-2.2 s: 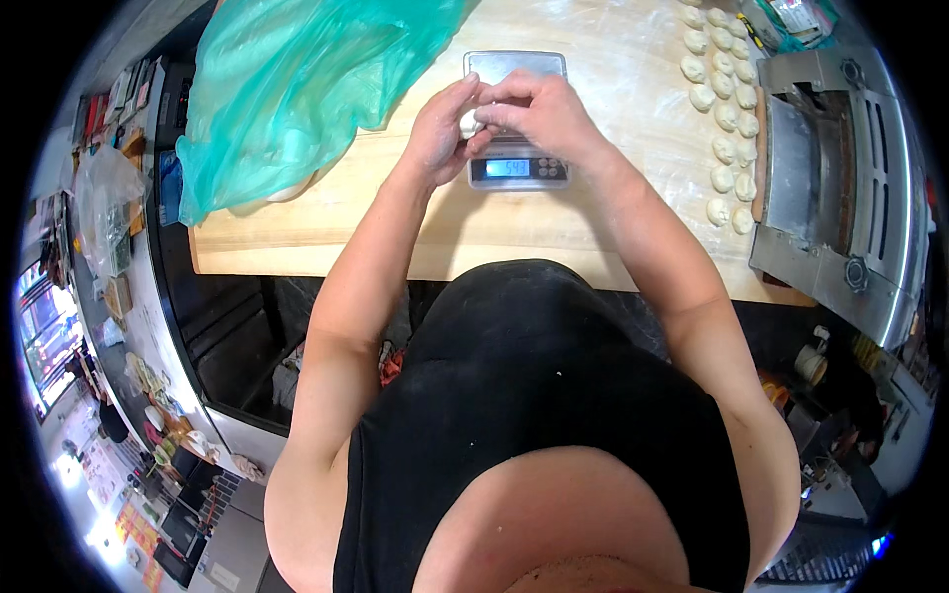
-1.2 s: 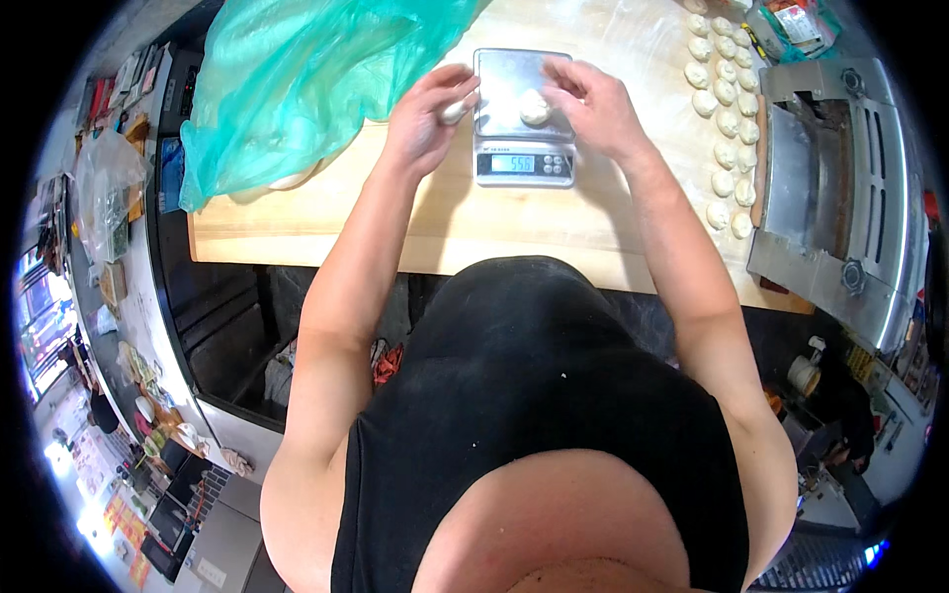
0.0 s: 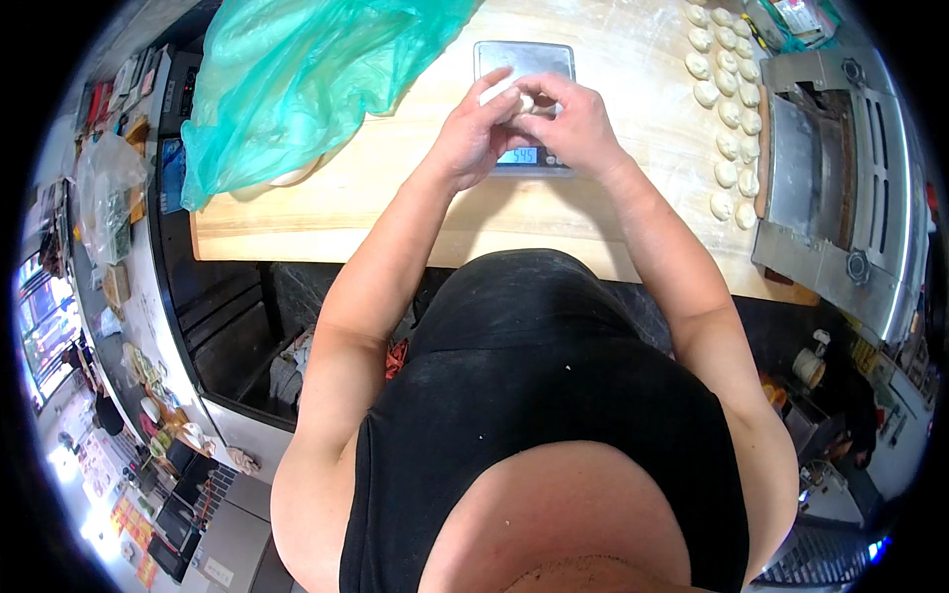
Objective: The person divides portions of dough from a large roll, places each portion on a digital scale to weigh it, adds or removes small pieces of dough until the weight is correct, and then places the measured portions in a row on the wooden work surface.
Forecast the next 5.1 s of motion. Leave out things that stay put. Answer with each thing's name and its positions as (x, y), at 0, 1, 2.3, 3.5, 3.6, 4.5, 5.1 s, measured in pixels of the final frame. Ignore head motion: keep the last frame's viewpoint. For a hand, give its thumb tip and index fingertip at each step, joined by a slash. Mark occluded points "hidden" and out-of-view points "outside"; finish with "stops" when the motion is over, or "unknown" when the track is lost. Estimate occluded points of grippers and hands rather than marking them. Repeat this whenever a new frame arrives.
dough ball: (535, 100) (535, 100) (535, 100) (623, 78) (681, 94) (708, 76) hidden
dough ball: (523, 104) (473, 131) (412, 150) (424, 132) (435, 128) (531, 102) (531, 102)
left hand: (512, 85)/(524, 81) (470, 91)/(484, 104) (402, 133)/(409, 122) (437, 136)/(428, 123) (452, 132)/(441, 117) (438, 117)/(406, 88) (252, 188)/(262, 197)
right hand: (513, 116)/(513, 85) (581, 69)/(577, 63) (569, 89)/(562, 82) (612, 64)/(606, 64) (679, 88)/(682, 81) (703, 62)/(708, 60) (424, 99)/(433, 115)

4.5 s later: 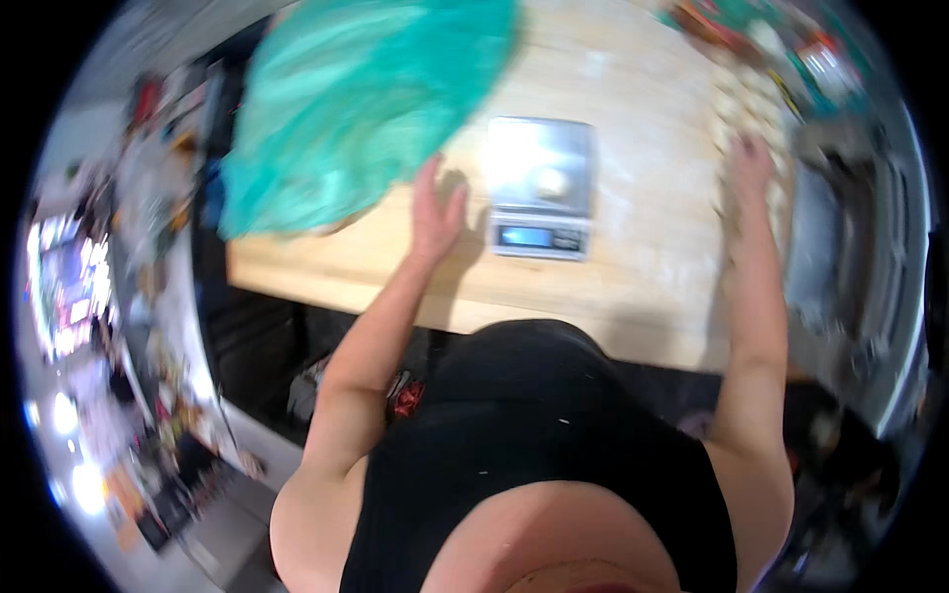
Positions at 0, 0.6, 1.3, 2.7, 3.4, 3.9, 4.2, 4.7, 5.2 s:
green plastic sheet: (356, 111) (356, 111) (310, 70) (289, 55) stops
long dough roll: (327, 218) (327, 218) (327, 218) (345, 170) (361, 166) (379, 175) (404, 177) (378, 211) (375, 210)
left hand: (465, 189)/(437, 157) (292, 225)/(301, 232) (189, 111)/(197, 97) (323, 225)/(316, 194) (299, 181)/(288, 164) (330, 219)/(316, 167) (374, 206)/(372, 177) (292, 230)/(271, 190) (290, 199)/(282, 195)
right hand: (732, 138)/(738, 135) (454, 169)/(462, 185) outside/(407, 1) (422, 251)/(393, 204) (403, 280)/(418, 226) (508, 266)/(529, 219) (525, 281)/(540, 235) (527, 274)/(543, 242) (475, 225)/(501, 219)

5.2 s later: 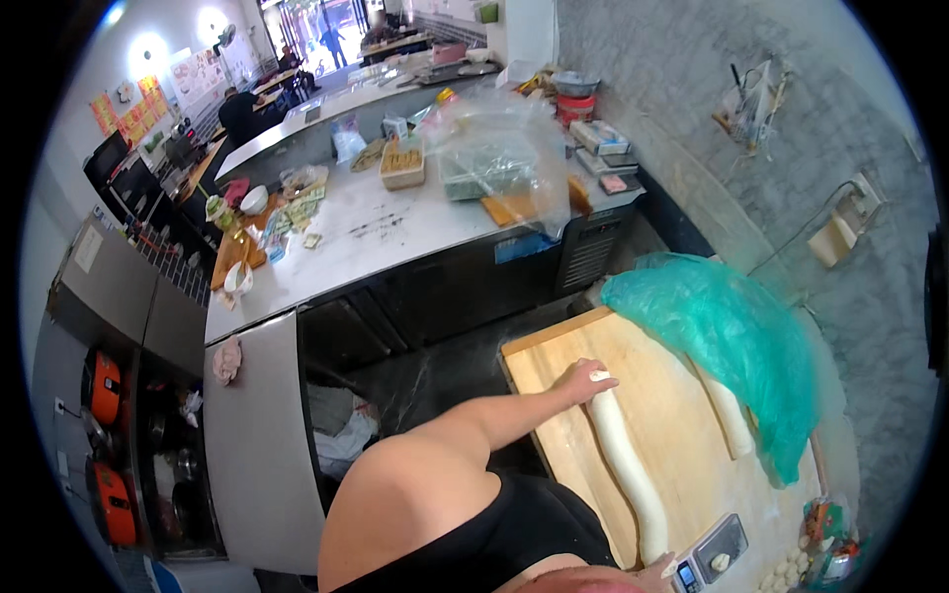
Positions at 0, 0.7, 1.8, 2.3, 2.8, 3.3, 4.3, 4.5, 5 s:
long dough roll: (629, 467) (612, 495) (611, 515) stops
dough ball: (719, 562) (719, 562) (719, 562) (719, 562) (722, 565) (714, 524) hidden hidden (683, 542)
dough ball: hidden hidden hidden outside outside (719, 563) stops
left hand: (608, 387)/(602, 370) (630, 491)/(662, 458) outside outside outside/(716, 591) (722, 511)/(720, 519) (712, 569)/(717, 554) (691, 543)/(694, 527) (734, 567)/(725, 575)
right hand: (675, 550)/(675, 552) (659, 561)/(674, 564) outside/(706, 579) outside/(701, 582) (731, 592)/(736, 586) (713, 561)/(734, 550) (754, 573)/(749, 572) (737, 574)/(737, 567) (735, 569)/(740, 558)

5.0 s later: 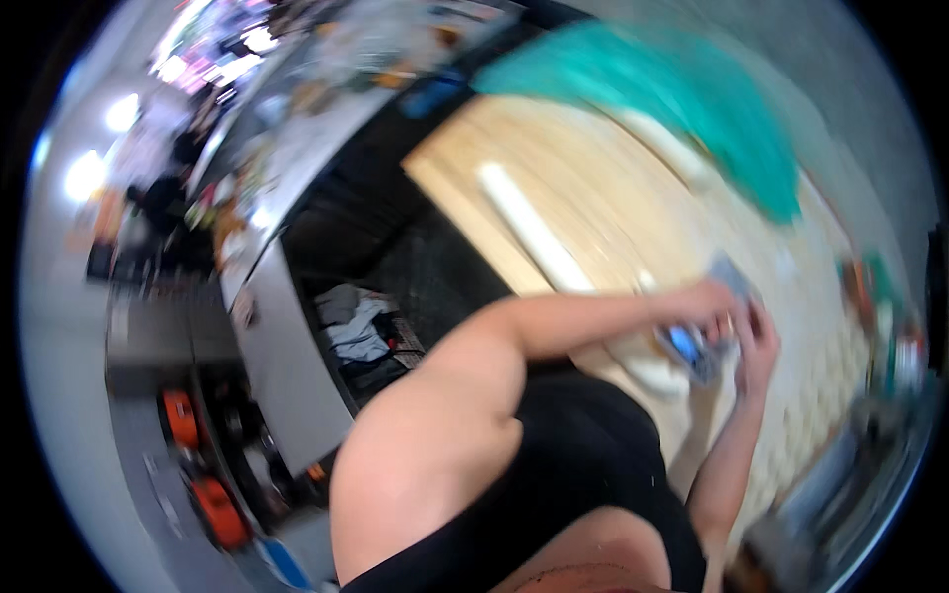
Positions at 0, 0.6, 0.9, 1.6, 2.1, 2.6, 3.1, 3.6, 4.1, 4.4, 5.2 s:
left hand: (736, 310)/(732, 327) (755, 292)/(755, 304) (722, 300)/(726, 289) (732, 289)/(728, 299) (750, 300)/(740, 317) (721, 332)/(734, 315) (744, 301)/(738, 321) (753, 304)/(739, 325) (727, 308)/(731, 300) (725, 333)/(725, 321) (747, 299)/(739, 317)
right hand: (741, 315)/(746, 301) (755, 308)/(760, 299) (735, 325)/(743, 319) (744, 312)/(745, 305) (741, 316)/(741, 310) (726, 331)/(727, 335) (744, 320)/(742, 322) (739, 317)/(738, 314) (735, 324)/(737, 321) (734, 322)/(735, 321) (745, 312)/(741, 305)

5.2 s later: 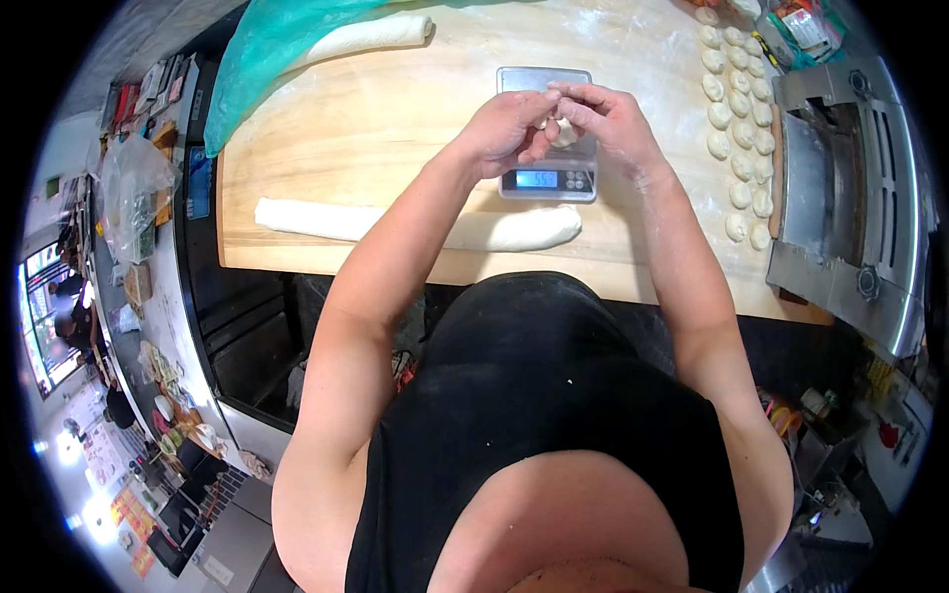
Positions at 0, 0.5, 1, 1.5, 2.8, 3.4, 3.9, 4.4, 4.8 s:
left hand: (552, 93)/(561, 116) (542, 97)/(549, 105) (559, 139)/(560, 125) (546, 95)/(551, 110) (557, 132)/(553, 118) (551, 107)/(561, 118) (558, 110)/(574, 125) (495, 101)/(511, 104) (532, 92)/(554, 107)
right hand: (562, 106)/(555, 101) (571, 108)/(570, 102) (592, 125)/(574, 130) (562, 109)/(557, 102) (587, 120)/(574, 120) (561, 126)/(556, 114) (562, 123)/(558, 121) (560, 125)/(557, 118) (549, 116)/(549, 98)

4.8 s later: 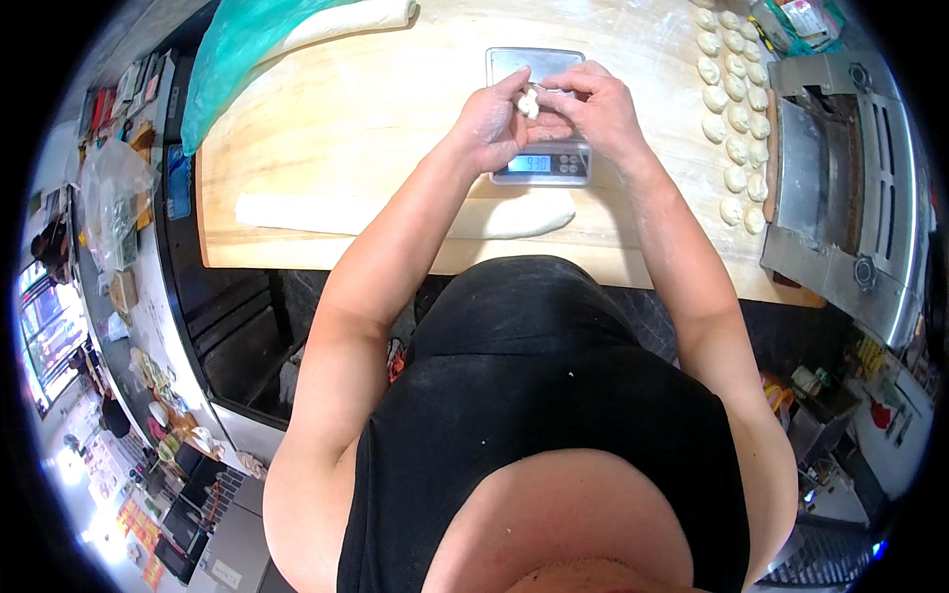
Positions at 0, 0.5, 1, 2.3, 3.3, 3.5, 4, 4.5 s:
dough ball: (437, 149) (437, 149) (437, 149) (437, 149) (437, 149) (438, 153) (479, 123) (530, 83)
dough ball: (551, 112) (551, 112) (551, 112) (543, 101) (719, 164) (711, 164) stops
left hand: (526, 73)/(549, 90) (510, 84)/(516, 89) (530, 72)/(549, 87) (392, 128)/(403, 123) (440, 148)/(435, 130) (444, 156)/(432, 133) (471, 104)/(482, 97) (546, 95)/(540, 68)
right hand: (545, 98)/(544, 80) (559, 94)/(558, 96) (552, 97)/(549, 83) (539, 121)/(528, 93) (707, 155)/(736, 150) (692, 155)/(712, 142) (552, 158)/(559, 121) (554, 197)/(549, 177)

